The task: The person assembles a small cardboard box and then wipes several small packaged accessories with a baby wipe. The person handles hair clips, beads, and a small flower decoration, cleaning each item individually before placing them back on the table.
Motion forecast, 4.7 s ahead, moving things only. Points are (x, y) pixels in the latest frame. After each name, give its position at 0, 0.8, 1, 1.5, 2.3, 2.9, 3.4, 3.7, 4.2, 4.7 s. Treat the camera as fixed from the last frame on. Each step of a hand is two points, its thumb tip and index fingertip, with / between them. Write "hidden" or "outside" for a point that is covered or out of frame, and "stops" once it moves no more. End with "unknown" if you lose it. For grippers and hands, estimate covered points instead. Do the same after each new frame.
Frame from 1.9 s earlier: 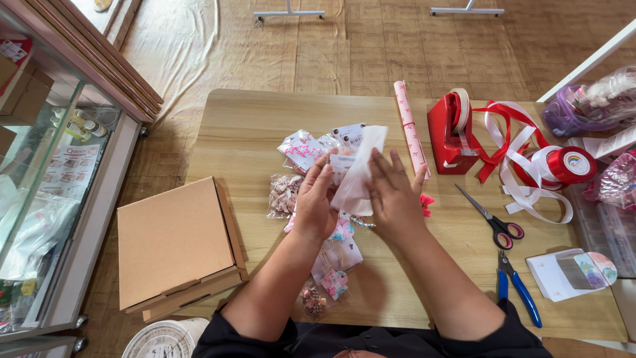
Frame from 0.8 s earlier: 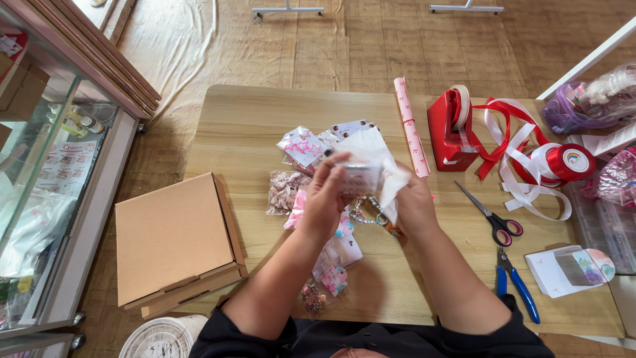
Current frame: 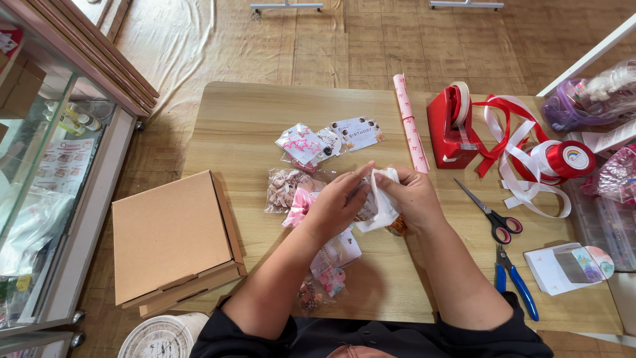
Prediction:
white baby wipe: (382, 201) (404, 169) (412, 161) (414, 160) (421, 157) (378, 180) (396, 167) (370, 202) (344, 260) (389, 186)
clear packet of small gold clips: (364, 199) (298, 140) (302, 135) (292, 141) (285, 141) stops
packet with dark hair clip on white card: (328, 142) (328, 142) (328, 142) (352, 155) (391, 175) (357, 131) (327, 125) (331, 169) stops
small clear bag of brown beads: (310, 293) (310, 293) (310, 293) (310, 293) (310, 293) (310, 293) (310, 293) (310, 293) (329, 277) (348, 201)
packet of pink and blue flower clips: (332, 279) (332, 279) (332, 279) (332, 279) (332, 279) (332, 279) (332, 279) (332, 279) (336, 230) (362, 183)
left hand: (368, 190)/(373, 162) (284, 139)/(272, 122) (302, 134)/(263, 111) (336, 154)/(331, 137) (396, 165)/(405, 150) (346, 129)/(347, 108) (324, 129)/(326, 116) (319, 176)/(322, 156) (327, 197)/(329, 180) (334, 192)/(347, 170)
right hand: (378, 175)/(373, 177) (424, 147)/(416, 149) (437, 143)/(430, 143) (443, 145)/(430, 140) (407, 158)/(423, 140) (374, 181)/(377, 150) (397, 163)/(392, 152) (363, 210)/(355, 200) (347, 279)/(328, 246) (401, 187)/(380, 149)

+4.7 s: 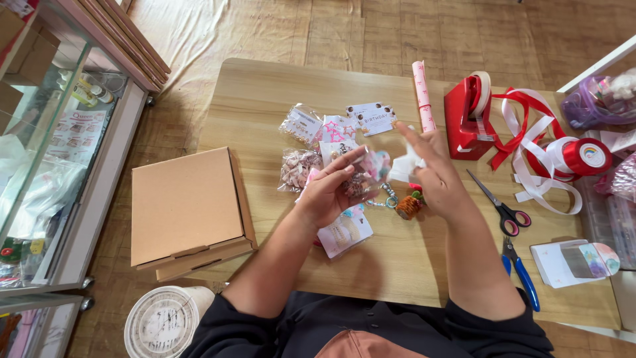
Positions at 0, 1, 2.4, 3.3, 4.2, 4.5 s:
white baby wipe: (404, 166) (369, 167) (400, 144) (355, 159) (366, 178) (370, 185)
packet of pink and blue flower clips: (376, 164) hidden (329, 138) (329, 138) hidden hidden
packet of pink fluffy cherry clips: (311, 181) (311, 181) (353, 182) (362, 141) (339, 139) (349, 153)
left hand: (347, 171)/(361, 151) (348, 176)/(360, 162) (353, 199)/(332, 175) (344, 148)/(356, 133) (321, 136)/(317, 114) (336, 146)/(321, 113)
right hand: (416, 168)/(398, 128) (380, 164)/(367, 143) (399, 150)/(404, 140) (364, 181)/(350, 161) (371, 175)/(373, 176) (358, 191)/(363, 184)

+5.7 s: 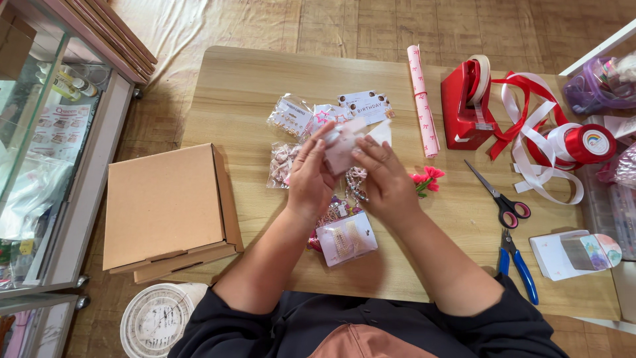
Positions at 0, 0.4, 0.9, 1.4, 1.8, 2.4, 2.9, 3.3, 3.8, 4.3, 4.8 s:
white baby wipe: (379, 136) (380, 169) (381, 209) (368, 159) (350, 154) (347, 157) (373, 177) (356, 167) (369, 136) (362, 217) (378, 194)
packet with thin hair clip on pale card: (344, 146) (336, 155) (334, 156) (334, 156) hidden hidden hidden hidden hidden hidden hidden
white card with cream hair clips: (346, 239) (344, 238) (348, 220) (345, 195) (335, 174) (318, 155) (342, 165) (343, 150) (345, 173) (338, 155) (303, 164)
clear bag of colourful beads: (328, 219) (328, 219) (328, 219) (328, 219) (328, 219) (328, 219) (328, 219) (328, 219) (328, 219) (328, 219) (350, 213)
left hand: (318, 145)/(329, 126) (315, 139)/(303, 111) (360, 185)/(375, 181) (343, 158)/(366, 154) (322, 143)/(358, 137) (287, 141)/(316, 118) (313, 144)/(342, 129) (334, 154)/(335, 125) (336, 154)/(357, 144) (351, 164)/(318, 120) (362, 181)/(366, 160)
right hand: (370, 172)/(356, 155) (356, 247)/(347, 208) (368, 231)/(363, 212) (349, 186)/(354, 148) (342, 189)/(324, 159) (349, 198)/(331, 175) (366, 174)/(357, 157) (348, 186)/(351, 161) (356, 182)/(347, 153) (351, 210)/(353, 195) (359, 203)/(361, 193)

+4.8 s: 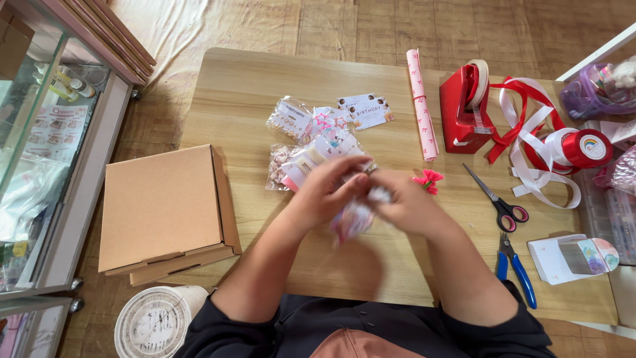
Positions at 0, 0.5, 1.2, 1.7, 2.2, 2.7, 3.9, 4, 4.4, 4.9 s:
white baby wipe: (379, 195) (385, 146) (381, 128) (415, 149) (343, 200) (354, 158) (379, 184) (376, 185) (377, 187) (403, 169)
clear bag of colourful beads: (354, 214) (361, 182) (347, 167) (371, 159) (355, 158) (340, 159) (356, 177) (356, 177) (354, 175) (361, 173)
left hand: (362, 182)/(366, 161) (352, 162)/(369, 150) (333, 148)/(355, 129) (341, 157)/(329, 127) (337, 161)/(344, 124) (324, 151)/(325, 114) (339, 181)/(344, 122) (341, 183)/(339, 118) (344, 183)/(347, 122) (347, 166)/(348, 146)
right hand: (360, 204)/(361, 194) (376, 167)/(393, 135) (362, 172)/(373, 135) (410, 158)/(418, 139) (347, 200)/(333, 183) (373, 175)/(363, 139) (365, 185)/(357, 164) (364, 187)/(359, 167) (366, 187)/(366, 175) (390, 164)/(389, 151)

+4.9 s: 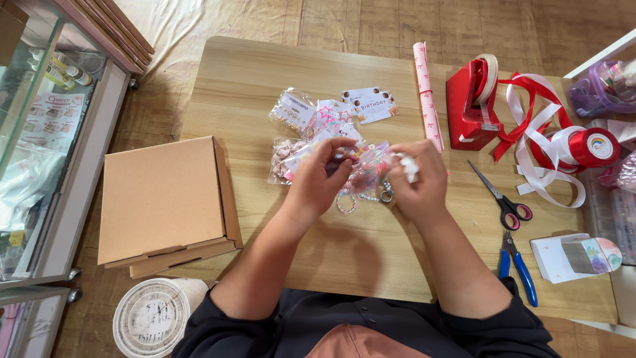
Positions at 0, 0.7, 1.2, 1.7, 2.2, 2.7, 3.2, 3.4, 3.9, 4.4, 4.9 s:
white baby wipe: (407, 167) (407, 165) (428, 160) (388, 168) (415, 138) (380, 132) (345, 180) (389, 173) (459, 147) (487, 151) (404, 182)
clear bag of colourful beads: (369, 171) (366, 177) (398, 141) (402, 147) (418, 145) stops
bagged dusty pink scrunchie: (283, 159) (283, 159) (283, 159) (289, 154) (285, 128) (363, 174) (332, 140) (282, 112) (293, 158) stops
small potted pink flower decoration: (441, 179) (441, 179) (441, 179) (441, 179) (441, 179) (441, 179) (441, 179) (441, 179) (435, 192) (430, 158) (393, 174)
left hand: (350, 163)/(352, 142) (332, 143)/(334, 121) (372, 334)/(414, 333) (286, 148)/(271, 128) (297, 130)/(282, 128) (353, 154)/(372, 135) (296, 139)/(307, 113) (320, 144)/(321, 117) (425, 210)/(410, 187) (396, 176)/(393, 150) (385, 183)/(385, 153)
right hand: (395, 161)/(394, 148) (388, 157)/(386, 158) (411, 146)/(418, 147) (377, 173)/(385, 156) (409, 145)/(424, 134) (380, 166)/(378, 129) (346, 204)/(329, 184) (400, 172)/(391, 155) (472, 153)/(483, 121) (490, 157)/(491, 143) (413, 189)/(414, 171)

